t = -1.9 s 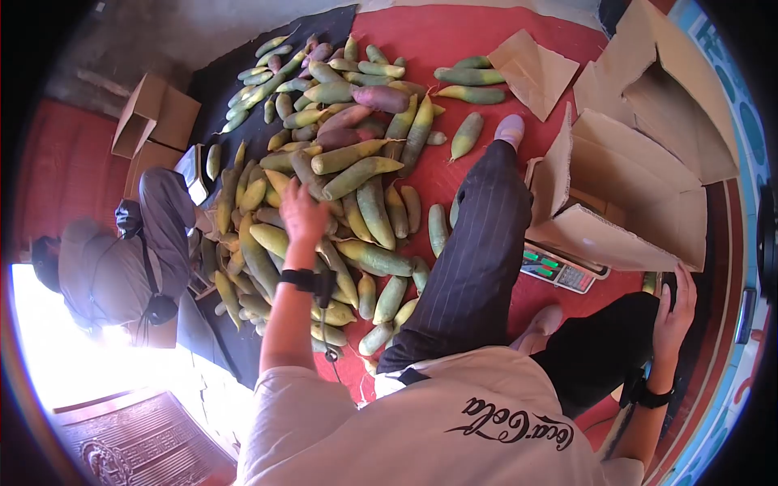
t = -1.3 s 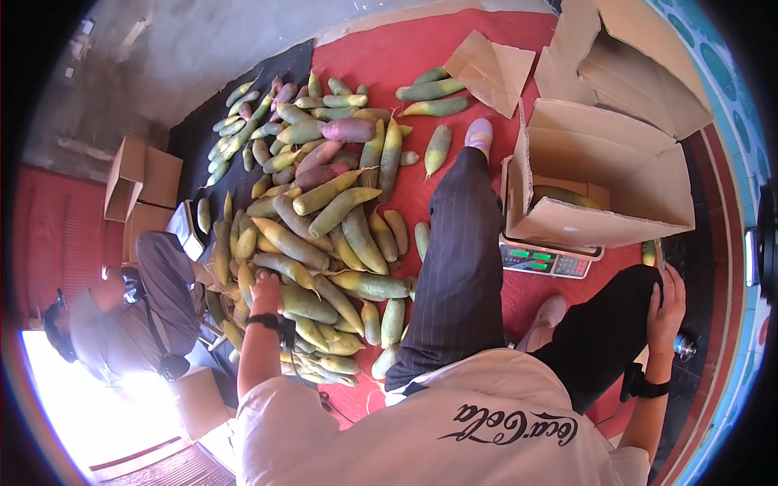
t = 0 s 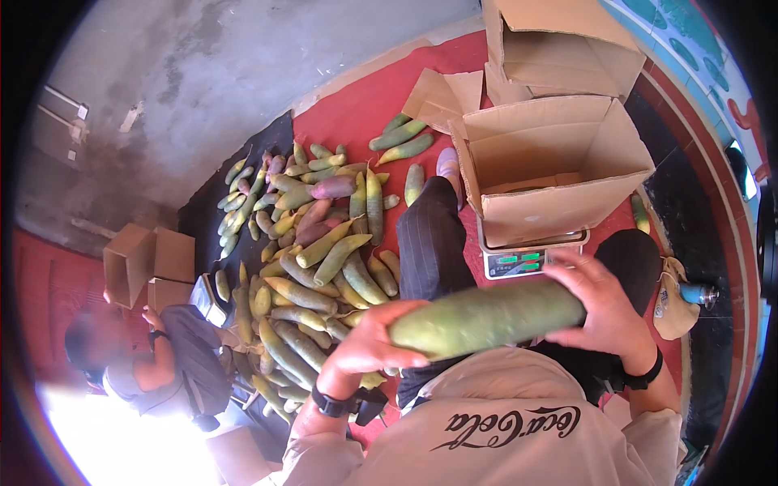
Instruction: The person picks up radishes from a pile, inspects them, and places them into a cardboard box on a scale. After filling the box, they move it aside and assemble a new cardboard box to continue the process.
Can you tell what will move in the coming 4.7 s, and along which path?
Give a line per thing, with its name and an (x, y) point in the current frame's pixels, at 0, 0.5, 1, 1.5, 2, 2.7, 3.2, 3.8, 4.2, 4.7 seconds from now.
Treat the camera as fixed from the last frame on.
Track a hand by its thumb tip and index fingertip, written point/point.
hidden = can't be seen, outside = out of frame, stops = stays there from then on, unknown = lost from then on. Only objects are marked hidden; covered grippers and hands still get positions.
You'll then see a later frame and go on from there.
large green radish: (486, 320) (546, 248) (576, 137) (526, 175) (507, 193) stops
left hand: (426, 360)/(428, 307) (465, 245)/(467, 213) (496, 248)/(498, 197) (493, 246)/(501, 202) (488, 241)/(498, 202) (363, 301)/(357, 300) (377, 285)/(358, 297) (376, 285)/(353, 292) (367, 281)/(356, 293) (372, 292)/(378, 292)
right hand: (556, 335)/(553, 272) (612, 303)/(623, 239) (624, 169)/(625, 131) (558, 182)/(556, 161) (572, 170)/(565, 159) (627, 230)/(623, 217) stops

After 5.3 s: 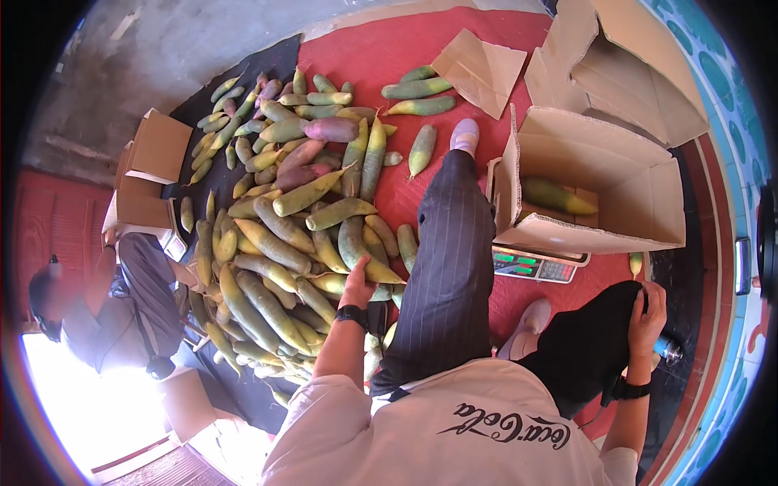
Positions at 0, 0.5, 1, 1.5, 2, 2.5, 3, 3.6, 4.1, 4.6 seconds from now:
curved green radish with yellow tip: (355, 248) (356, 249) (355, 247) (347, 251) (333, 274) (334, 221) (559, 214) (652, 223) (637, 209) (596, 205)
left hand: (367, 257)/(370, 259) (369, 259)/(372, 260) (369, 257)/(371, 259) (354, 260)/(361, 262) (329, 293)/(339, 293) (329, 312)/(362, 274) (524, 357)/(527, 262) (512, 306)/(516, 234) (523, 271)/(543, 219) (520, 271)/(543, 223)
right hand: (645, 293)/(646, 283) (644, 290)/(645, 280) (644, 291)/(645, 281) (645, 292)/(646, 284) (646, 296)/(647, 285) (585, 324)/(587, 313) (492, 387)/(529, 298) (632, 355)/(659, 292) (670, 236)/(660, 230) (603, 199)/(612, 205)

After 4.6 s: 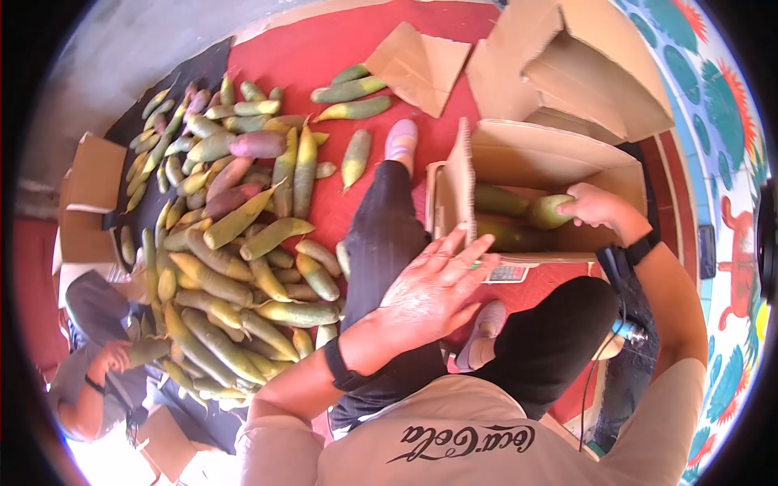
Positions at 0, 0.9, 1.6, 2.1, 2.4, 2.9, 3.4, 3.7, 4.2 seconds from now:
thick green radish with yellow tip: (298, 312) (298, 312) (298, 312) (293, 311) (296, 314) (274, 357) (351, 455) (421, 452) (622, 201)
left hand: (470, 307)/(495, 257) (372, 320)/(357, 283) (311, 349)/(311, 347) (310, 300)/(308, 312) (306, 304)/(311, 307) (276, 354)/(297, 344) (357, 454)/(379, 399) (400, 449)/(442, 403) (414, 339)/(419, 320)
right hand: (558, 209)/(569, 213) (613, 288)/(614, 280) (611, 301)/(612, 292) (608, 300)/(608, 293) (605, 295)/(605, 288) (601, 291)/(601, 283) (508, 396)/(499, 411) (526, 369)/(526, 350) (662, 237)/(676, 203)

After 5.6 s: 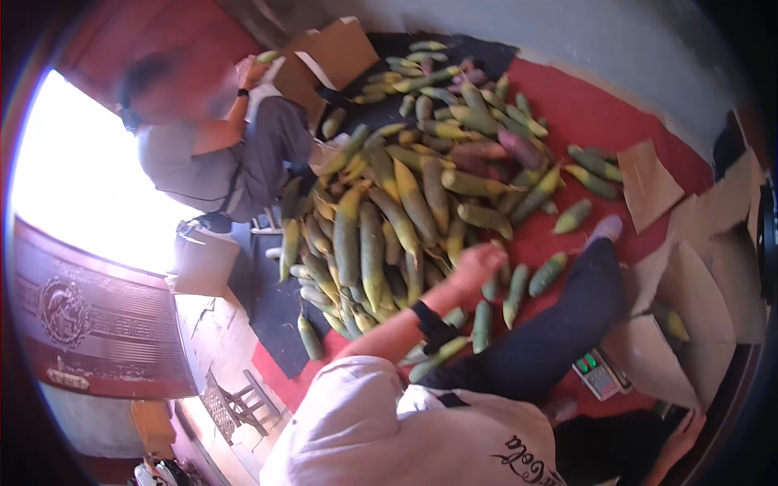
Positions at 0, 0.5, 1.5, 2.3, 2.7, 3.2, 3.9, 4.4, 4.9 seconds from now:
long green radish with pale tip: (372, 253) (372, 253) (373, 243) (387, 265) (464, 264) (572, 414) (690, 333) (674, 342) hidden
slender brownish-green radish: (395, 219) (396, 220) (448, 270) stops
left hand: (500, 258)/(499, 256) (418, 248)/(401, 249) (400, 285)/(386, 270) (395, 279)/(400, 281) (441, 321)/(452, 317) (523, 436)/(550, 408) (600, 326)/(598, 330) (580, 306)/(583, 312) (434, 236)/(415, 230)
right hand: (692, 413)/(698, 405) (670, 429)/(674, 424) (671, 427)/(674, 424) (670, 428)/(672, 425) (669, 426)/(679, 418) (621, 426)/(638, 408) (698, 377)/(717, 350) (704, 375)/(711, 363) (671, 427)/(677, 421)

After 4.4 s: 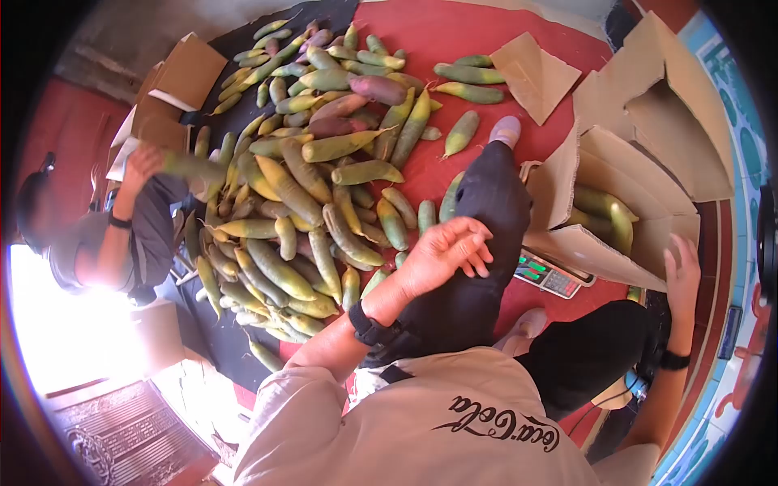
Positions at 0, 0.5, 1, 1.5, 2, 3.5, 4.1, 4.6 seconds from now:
large yellow-green tapered radish: (288, 190) (288, 188) (285, 186) (307, 223) (347, 208) (663, 223) (594, 210) (594, 210)
left hand: (476, 234)/(485, 237) (318, 214)/(300, 215) (321, 206)/(295, 218) (313, 242)/(321, 242) (311, 264)/(341, 252) (487, 243)/(495, 256) (483, 239)/(493, 254) (351, 211)/(346, 205)
right hand: (673, 253)/(677, 238) (656, 314)/(661, 306) (655, 312)/(658, 304) unknown

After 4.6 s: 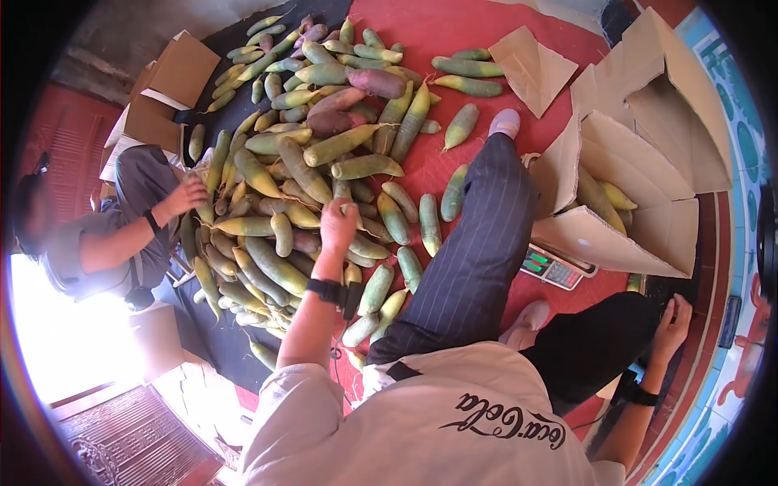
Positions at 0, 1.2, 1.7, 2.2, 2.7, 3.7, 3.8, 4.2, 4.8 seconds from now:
slender brownish-green radish: (366, 247) (304, 255) (336, 254) (336, 254) (336, 254) (327, 233) (326, 230) (319, 214) (345, 261)
small green radish with pointed yellow tip: hidden hidden (317, 239) (317, 234) (303, 217) (303, 217) (303, 217) hidden hidden
left hand: (354, 206)/(347, 200) (273, 262)/(278, 261) (315, 274)/(302, 260) (333, 263)/(315, 256) (334, 256)/(317, 236) (368, 276)/(355, 257) (362, 270)/(344, 253) (273, 198)/(261, 201) (314, 230)/(293, 227)
right hand: (675, 301)/(678, 294) (660, 302)/(661, 296) (660, 305)/(661, 300) (660, 305)/(660, 300) (660, 303)/(660, 298) (661, 309)/(661, 306) stops

